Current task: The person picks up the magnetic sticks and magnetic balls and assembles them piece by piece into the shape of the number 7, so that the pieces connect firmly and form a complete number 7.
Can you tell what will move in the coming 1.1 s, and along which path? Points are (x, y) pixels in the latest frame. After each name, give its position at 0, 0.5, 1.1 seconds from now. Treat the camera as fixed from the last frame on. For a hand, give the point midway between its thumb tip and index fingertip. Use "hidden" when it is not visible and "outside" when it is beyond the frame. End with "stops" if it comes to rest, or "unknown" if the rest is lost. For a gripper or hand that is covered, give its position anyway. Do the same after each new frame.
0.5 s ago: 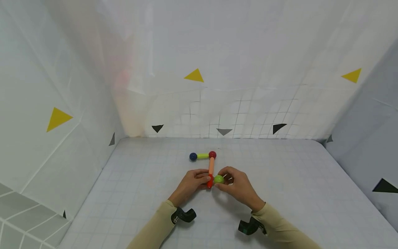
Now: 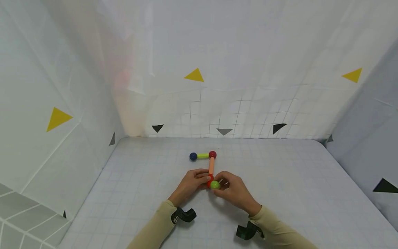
lime green magnetic ball: (215, 185) (212, 189) (210, 191)

